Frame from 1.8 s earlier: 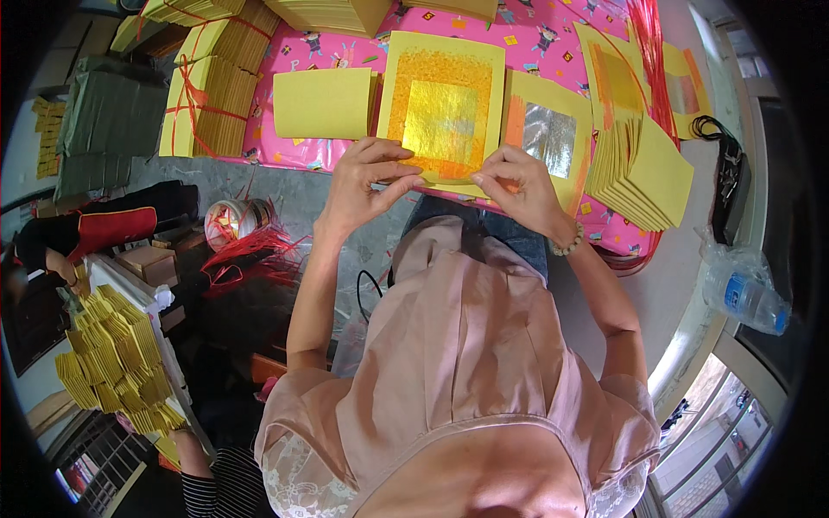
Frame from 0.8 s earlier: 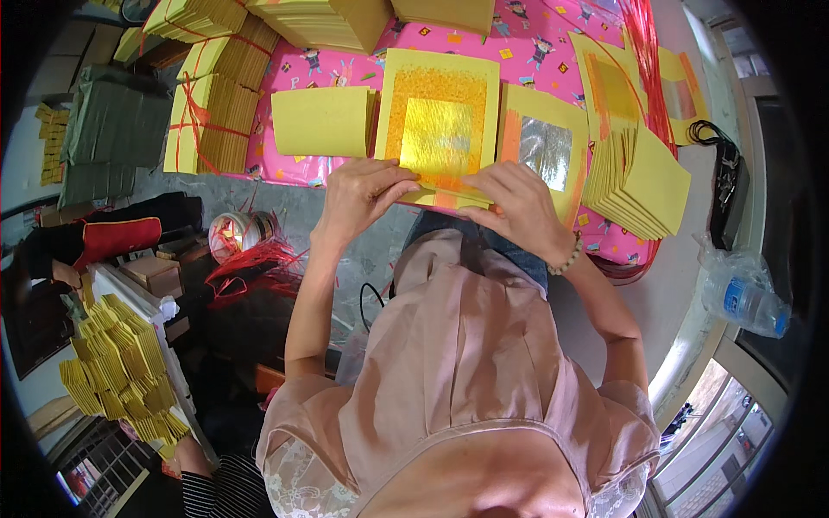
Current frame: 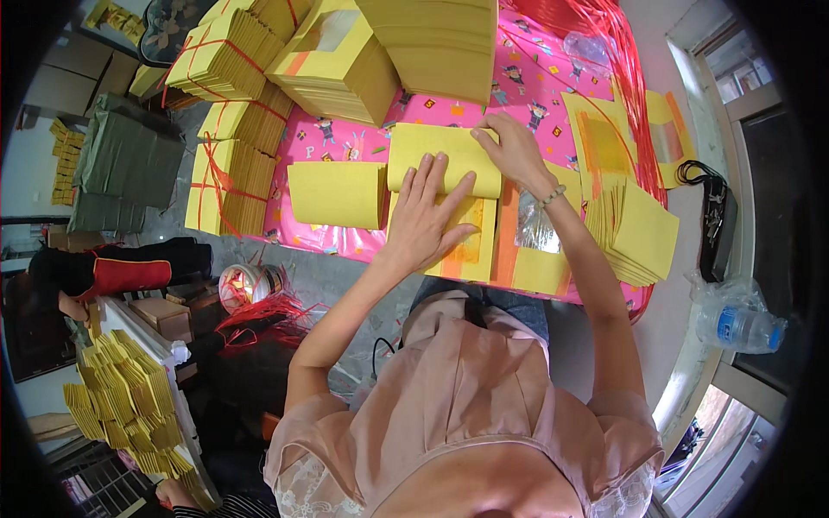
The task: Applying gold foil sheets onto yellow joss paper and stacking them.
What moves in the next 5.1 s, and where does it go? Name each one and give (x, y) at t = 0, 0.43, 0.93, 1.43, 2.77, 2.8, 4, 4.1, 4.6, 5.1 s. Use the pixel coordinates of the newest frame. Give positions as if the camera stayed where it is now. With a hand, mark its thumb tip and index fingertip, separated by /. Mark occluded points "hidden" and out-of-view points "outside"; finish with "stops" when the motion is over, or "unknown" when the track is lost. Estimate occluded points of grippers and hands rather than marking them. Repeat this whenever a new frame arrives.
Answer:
right hand: (474, 131)/(481, 127) (446, 131)/(449, 125) (446, 136)/(448, 129) (445, 139)/(446, 130) (476, 239)/(468, 199) (476, 239)/(468, 199) (456, 241)/(451, 192) (456, 241)/(450, 194) (460, 221)/(453, 189) (465, 192)/(463, 177)

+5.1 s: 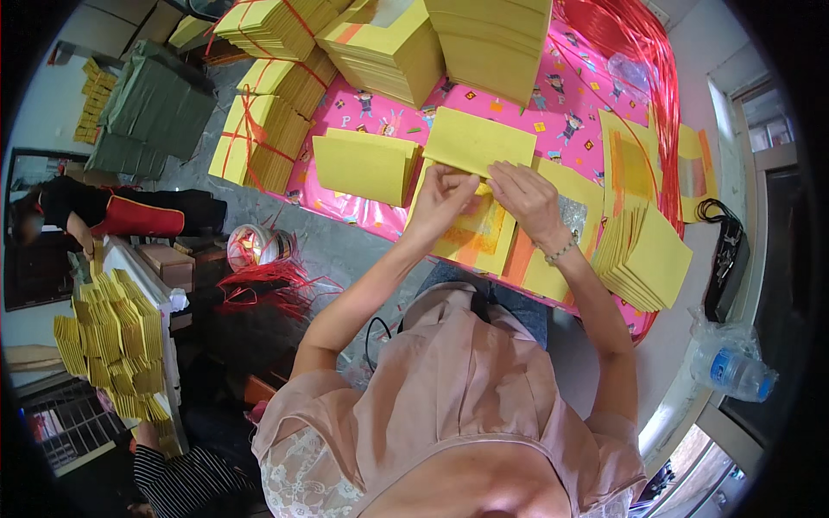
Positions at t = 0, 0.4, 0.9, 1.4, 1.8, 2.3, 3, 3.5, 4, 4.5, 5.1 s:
yellow joss paper with gold foil: (478, 145) (452, 146) (330, 200) (367, 166) stops
yellow joss paper with gold foil: (471, 223) (471, 223) (471, 223) (471, 223) (471, 223) (471, 223) (471, 223) (471, 223) (471, 223) (471, 223) (471, 197)
left hand: (472, 176)/(461, 165) (434, 168)/(434, 161) (309, 216)/(305, 198) (346, 174)/(344, 164) (356, 173)/(352, 167) (359, 174)/(352, 166) (361, 171)/(360, 168) (343, 169)/(330, 170) (345, 173)/(340, 164) (335, 172)/(333, 162) (441, 260)/(443, 241)
right hand: (493, 185)/(493, 169) (484, 209)/(478, 193) (389, 154)/(398, 130) (424, 139)/(414, 138) (425, 137)/(420, 140) (383, 181)/(384, 146) (386, 199)/(387, 147) (391, 201)/(387, 148) (388, 201)/(384, 148) (458, 225)/(458, 204) (484, 270)/(488, 259)

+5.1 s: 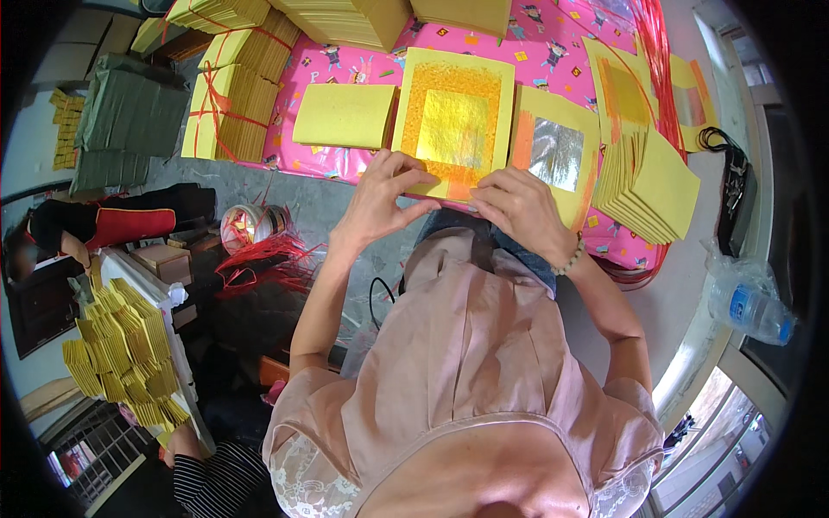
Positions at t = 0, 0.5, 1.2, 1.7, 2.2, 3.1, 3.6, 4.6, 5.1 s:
yellow joss paper with gold foil: (453, 127) (453, 127) (453, 126) (455, 105) (455, 88) stops
left hand: (432, 203)/(432, 182) (430, 198)/(429, 181) (437, 191)/(431, 173) (442, 144)/(449, 116) (479, 147)/(479, 93) unknown
right hand: (479, 208)/(483, 196) (477, 193)/(478, 191) (477, 190)/(481, 190) (488, 140)/(491, 127) (486, 60)/(491, 58) (455, 68)/(459, 55) (452, 70)/(455, 57) (493, 135)/(486, 102) (481, 158)/(482, 113)

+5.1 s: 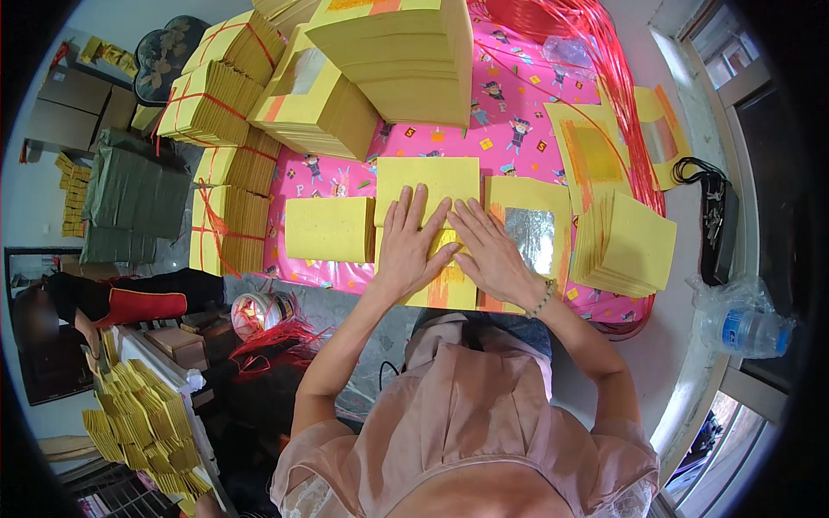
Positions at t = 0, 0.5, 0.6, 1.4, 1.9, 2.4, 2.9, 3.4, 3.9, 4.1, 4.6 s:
yellow joss paper with gold foil: (427, 193) (428, 190) (427, 192) (428, 193) (426, 191) (422, 183) (327, 211) (330, 227) stops
left hand: (455, 245)/(448, 200) (449, 260)/(439, 206) (443, 271)/(435, 217) (424, 277)/(399, 216) (419, 254)/(401, 212) (417, 197)/(417, 193) (317, 237)/(314, 225) (325, 244)/(316, 239) (330, 248)/(293, 249) (328, 248)/(300, 229) (345, 242)/(331, 221)
right hand: (458, 255)/(453, 213) (452, 269)/(448, 217) (452, 268)/(447, 217) (460, 266)/(454, 220) (463, 234)/(455, 205) (459, 220)/(456, 203) (377, 183)/(378, 154) (369, 201)/(366, 185) (371, 203)/(369, 190) (371, 204)/(368, 189) (433, 244)/(431, 229)

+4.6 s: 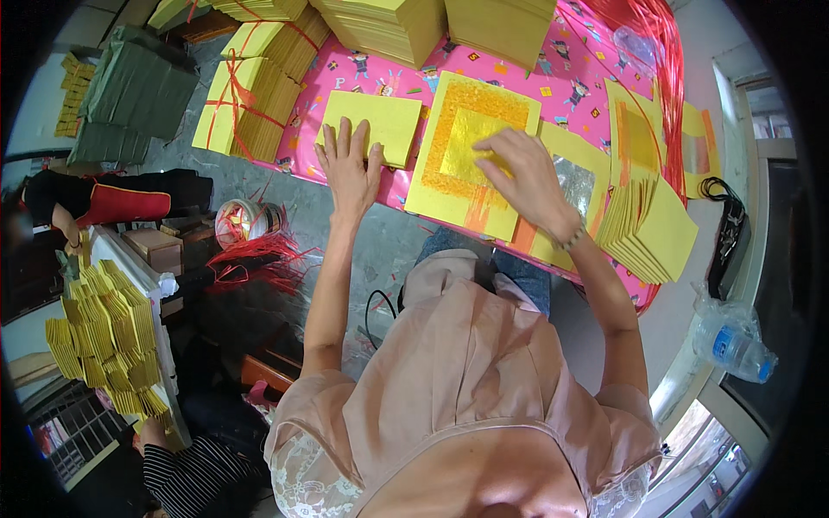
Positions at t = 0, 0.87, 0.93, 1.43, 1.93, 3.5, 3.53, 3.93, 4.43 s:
yellow joss paper with gold foil: (474, 153) (487, 157) (488, 157) (487, 157) (487, 156) (492, 110) stops
left hand: (375, 147)/(365, 123) (442, 221)/(444, 205) (441, 219)/(445, 205) (444, 215)/(444, 203) (443, 214)/(444, 203) (497, 182)/(507, 136) unknown
right hand: (482, 166)/(484, 151) (498, 228)/(503, 221) (498, 226)/(502, 221) (497, 221)/(501, 223) (498, 220)/(501, 223) (497, 89)/(502, 80) (493, 90)/(497, 80) (483, 97)/(486, 89) (481, 98)/(485, 87)

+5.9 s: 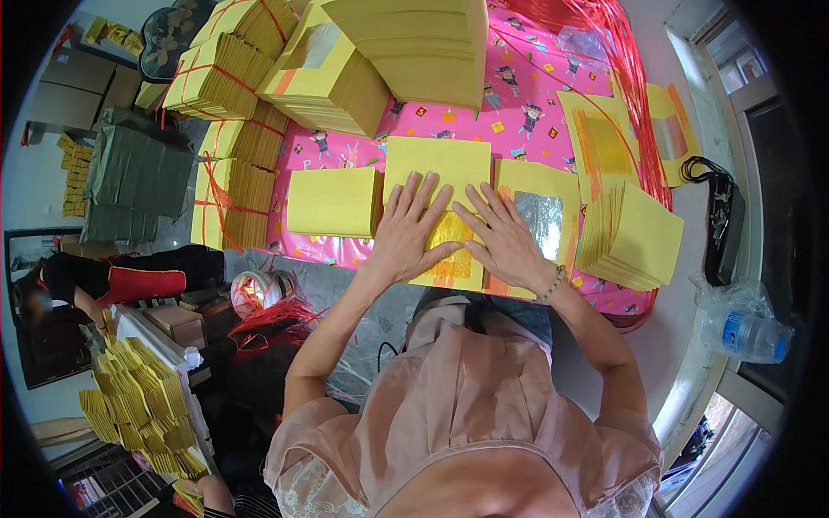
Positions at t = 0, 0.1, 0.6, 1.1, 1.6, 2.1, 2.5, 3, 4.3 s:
yellow joss paper with gold foil: (438, 174) (438, 174) (438, 173) (437, 172) (437, 169) (431, 165) (360, 171) (333, 200) (340, 197)
left hand: (458, 244)/(447, 189) (451, 248)/(438, 192) (445, 248)/(423, 187) (441, 245)/(413, 188) (435, 233)/(409, 184) (426, 180)/(430, 182) (346, 189)/(349, 181) (323, 212)/(303, 210) (327, 218)/(320, 195)
right hand: (469, 243)/(457, 204) (469, 244)/(457, 204) (467, 245)/(463, 199) (451, 247)/(442, 198) (457, 221)/(447, 189) (455, 202)/(452, 184) (404, 162)/(404, 133) (359, 178)/(353, 160) (466, 290)/(465, 260)

